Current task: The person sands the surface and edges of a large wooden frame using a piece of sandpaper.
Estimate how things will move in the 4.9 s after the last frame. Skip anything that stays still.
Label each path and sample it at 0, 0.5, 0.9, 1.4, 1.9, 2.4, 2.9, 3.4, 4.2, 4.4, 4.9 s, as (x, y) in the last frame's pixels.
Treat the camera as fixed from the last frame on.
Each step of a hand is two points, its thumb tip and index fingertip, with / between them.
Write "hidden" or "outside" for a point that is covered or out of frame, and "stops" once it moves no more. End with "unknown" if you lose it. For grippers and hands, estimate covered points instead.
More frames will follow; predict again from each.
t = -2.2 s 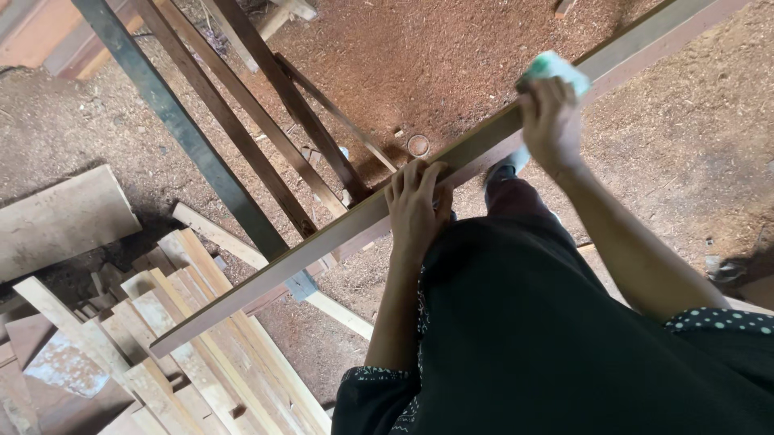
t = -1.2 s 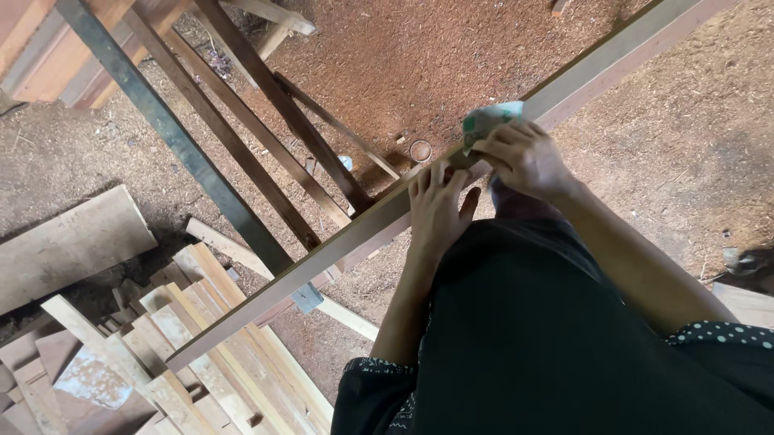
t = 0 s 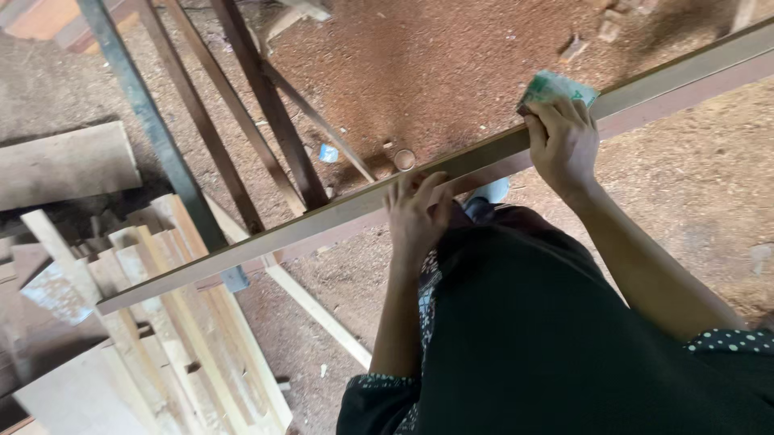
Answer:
green and white sandpaper piece: (556, 94) (532, 121) (501, 120) (511, 134) (512, 127) (586, 110) (610, 112) (597, 125) (717, 113) (755, 78) (745, 92)
left hand: (448, 186)/(441, 174) (445, 191)/(435, 174) (437, 189)/(428, 171) (454, 196)/(447, 164) (496, 188)/(472, 159) (530, 183)/(520, 162) (529, 176)/(527, 164) (547, 177)/(541, 160) (604, 166)/(595, 154) (609, 161)/(597, 151) (620, 162)/(614, 149)
right hand: (527, 110)/(526, 101) (504, 146)/(503, 143) (482, 147)/(483, 143) (489, 161)/(489, 152) (519, 156)/(516, 145) (559, 149)/(561, 139) (579, 142)/(584, 133) (590, 141)/(592, 137) (697, 110)/(696, 107) (708, 97)/(703, 93) (701, 109)/(705, 99)

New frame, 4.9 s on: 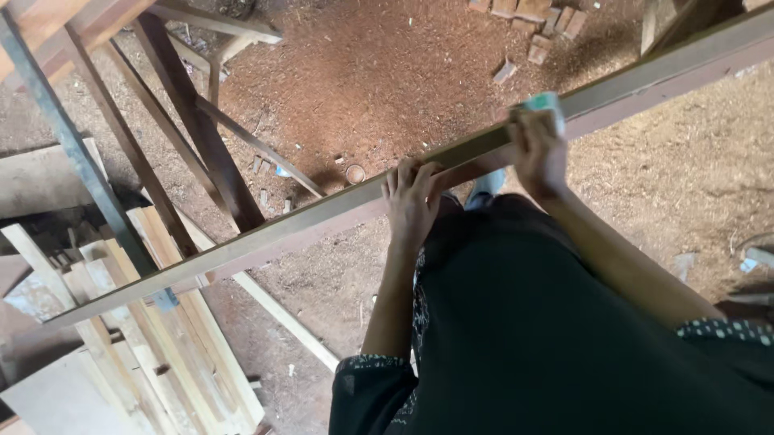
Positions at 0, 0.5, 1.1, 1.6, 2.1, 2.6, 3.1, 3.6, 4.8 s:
green and white sandpaper piece: (539, 112) (519, 90) (528, 105) (587, 97) (601, 78) (592, 95) (672, 48) (661, 25) outside
left hand: (445, 179)/(436, 167) (431, 175)/(422, 159) (440, 168)/(425, 161) (517, 155)/(503, 142) (532, 148)/(525, 129) (529, 148)/(515, 127) (549, 143)/(537, 125) (587, 119)/(581, 107) (669, 121)/(671, 80)
right hand: (509, 128)/(512, 118) (495, 113)/(498, 108) (504, 118)/(508, 110) (555, 111)/(557, 98) (590, 115)/(586, 104) (572, 134)/(560, 125) (621, 87)/(620, 90) (649, 79)/(646, 76) outside/(762, 42)

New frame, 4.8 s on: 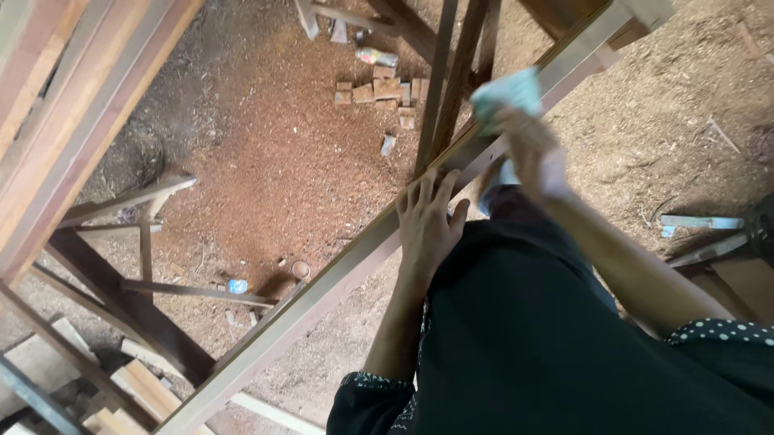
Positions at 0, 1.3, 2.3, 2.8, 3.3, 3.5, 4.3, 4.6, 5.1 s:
green and white sandpaper piece: (507, 98) (592, 12) outside outside outside outside outside outside outside
left hand: (466, 204)/(452, 174) (500, 164)/(494, 146) (606, 90)/(592, 79) (622, 50)/(610, 47) (610, 32)/(591, 32) (616, 1)/(588, 9) outside outside outside
right hand: (512, 130)/(502, 130) (574, 51)/(567, 41) (585, 16)/(576, 12) outside outside outside outside outside outside

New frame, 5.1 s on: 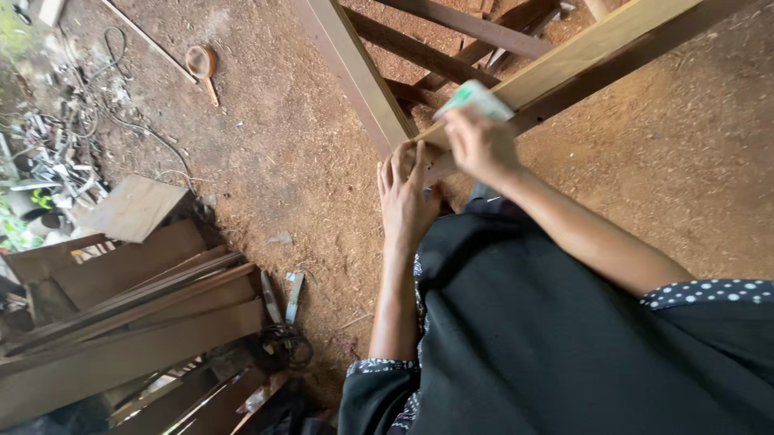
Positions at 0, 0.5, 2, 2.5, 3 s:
green and white sandpaper piece: (474, 104) (476, 114) (502, 87) (518, 77) (486, 111)
left hand: (437, 188)/(419, 145) (448, 191)/(437, 149) (467, 192)/(448, 143) (471, 190)/(447, 144) (479, 184)/(444, 149)
right hand: (462, 119)/(458, 115) (469, 122)/(468, 117) (496, 127)/(499, 127) (507, 117)/(511, 116) (498, 136)/(494, 137)

